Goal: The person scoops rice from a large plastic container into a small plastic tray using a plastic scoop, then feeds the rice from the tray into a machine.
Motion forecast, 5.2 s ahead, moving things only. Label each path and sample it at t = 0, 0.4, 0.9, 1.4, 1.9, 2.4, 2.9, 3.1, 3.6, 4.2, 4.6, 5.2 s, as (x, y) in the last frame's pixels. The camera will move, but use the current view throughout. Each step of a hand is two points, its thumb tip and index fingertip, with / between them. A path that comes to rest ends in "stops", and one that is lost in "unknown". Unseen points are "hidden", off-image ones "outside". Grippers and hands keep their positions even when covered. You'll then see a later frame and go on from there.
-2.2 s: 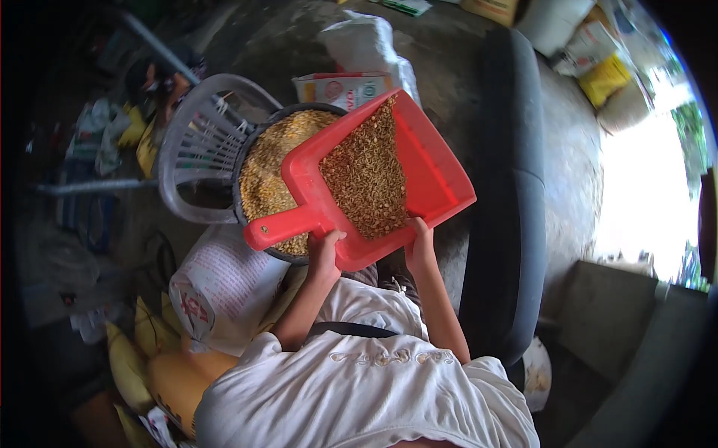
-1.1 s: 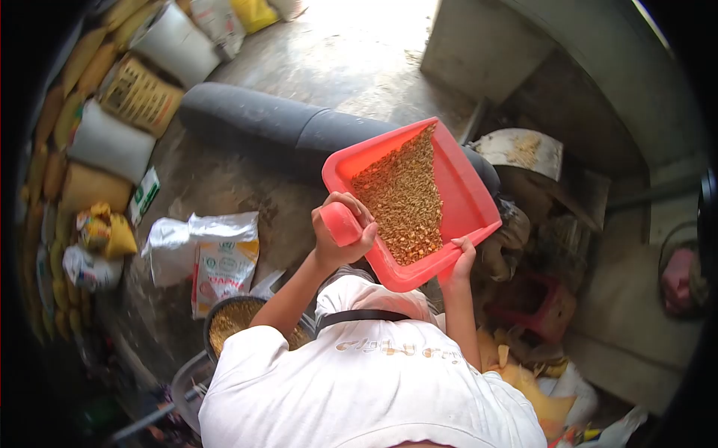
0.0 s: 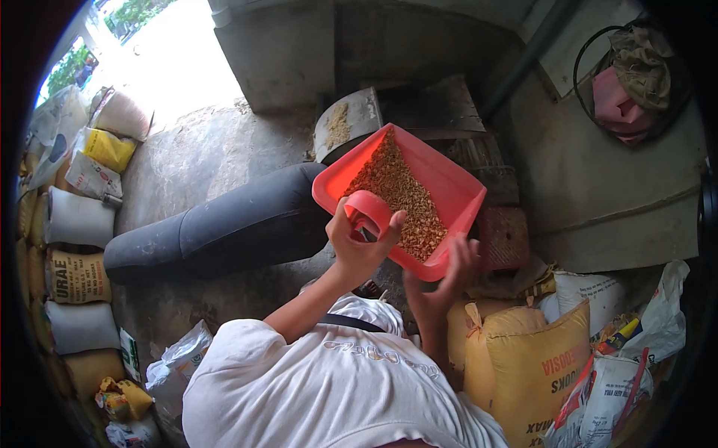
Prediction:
red plastic dustpan-style scoop tray: (401, 199) (424, 157) (427, 110) (442, 122) (456, 135) (457, 133) (453, 127) (452, 117) (448, 116) (451, 119) (453, 115) (451, 108)
left hand: (399, 216)/(373, 208) (431, 191)/(402, 177) (446, 137)/(423, 128) (469, 145)/(447, 135) (457, 152)/(442, 132) (427, 157)/(423, 151) (427, 152)/(423, 144) (430, 149)/(426, 142) (431, 149)/(429, 144) (433, 150)/(429, 145) (431, 152)/(428, 145) (428, 150)/(423, 142)
right hand: (411, 268)/(460, 242) (420, 218)/(439, 227) (451, 156)/(479, 139) (484, 154)/(470, 158) (488, 169)/(476, 168) (495, 163)/(488, 164) (448, 129)/(467, 107) (445, 119)/(458, 115) (440, 115)/(453, 110) (445, 118)/(456, 116) (439, 125)/(449, 122) (428, 123)/(438, 115)

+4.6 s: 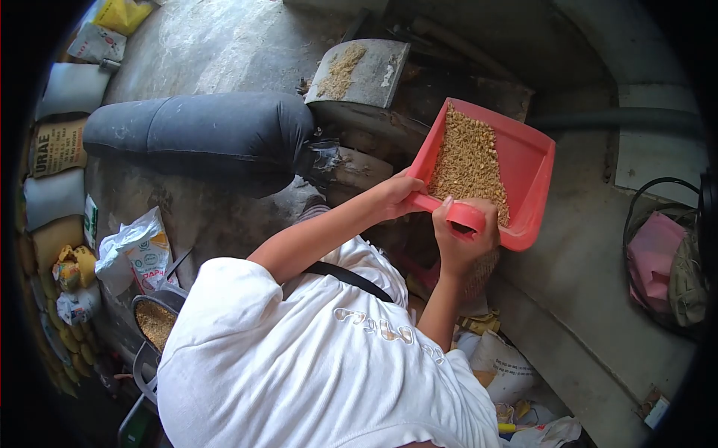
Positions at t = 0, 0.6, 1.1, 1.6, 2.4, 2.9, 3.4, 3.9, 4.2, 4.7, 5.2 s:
red plastic dustpan-style scoop tray: (482, 172) (487, 161) (485, 161) (480, 158) (481, 158) (479, 152) (478, 148) (483, 148) (483, 151) (483, 155) (488, 155)
left hand: (427, 189)/(432, 168) (424, 183)/(429, 161) (427, 178)/(432, 169) (427, 179)/(432, 171) (431, 177)/(437, 173) (433, 177)/(436, 159) (430, 172)/(431, 156) (438, 171)/(441, 159) (440, 172)/(445, 164) (439, 180)/(444, 166) (444, 177)/(450, 166)
right hand: (447, 197)/(463, 205) (432, 186)/(454, 190) (438, 180)/(458, 183) (447, 171)/(471, 169) (456, 168)/(476, 170) (471, 166)/(495, 167) (477, 162)/(499, 165) (485, 157)/(507, 161) (489, 157)/(511, 161) (489, 161)/(510, 167) (494, 156)/(515, 160)

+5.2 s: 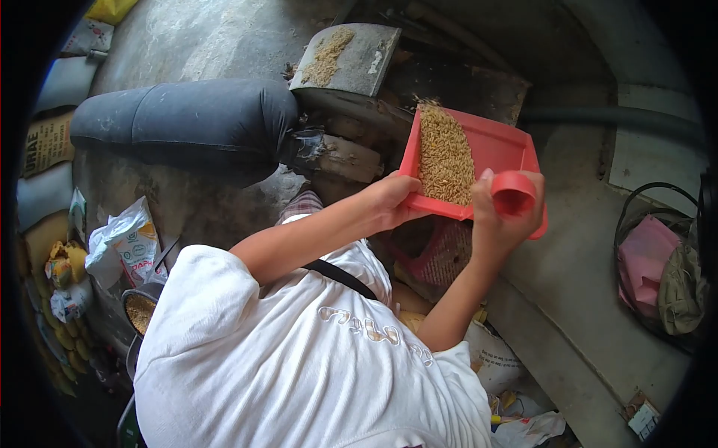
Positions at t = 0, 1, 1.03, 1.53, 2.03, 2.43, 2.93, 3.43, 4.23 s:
left hand: (424, 187)/(433, 172) (417, 123)/(420, 119) (416, 122)/(419, 118) (420, 115)/(424, 115) (421, 116)/(427, 119) (430, 122)/(431, 122) (424, 120)/(426, 116) (429, 139)/(425, 136) (433, 130)/(431, 126)

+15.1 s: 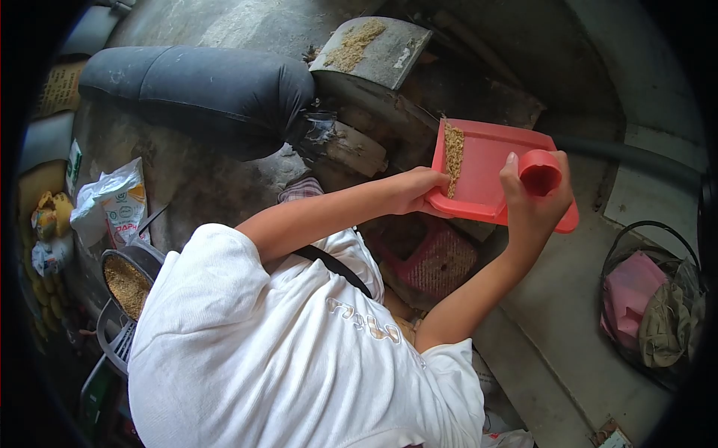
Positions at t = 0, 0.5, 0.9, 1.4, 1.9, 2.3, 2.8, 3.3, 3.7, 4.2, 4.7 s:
left hand: (449, 181)/(457, 187) (451, 182)/(457, 188) (451, 180)/(459, 187) (450, 178)/(459, 185) (450, 176)/(457, 183) (450, 176)/(458, 184) (450, 176)/(459, 185) (453, 178)/(460, 187) (452, 177)/(459, 186) (450, 171)/(458, 182) (450, 166)/(458, 183)

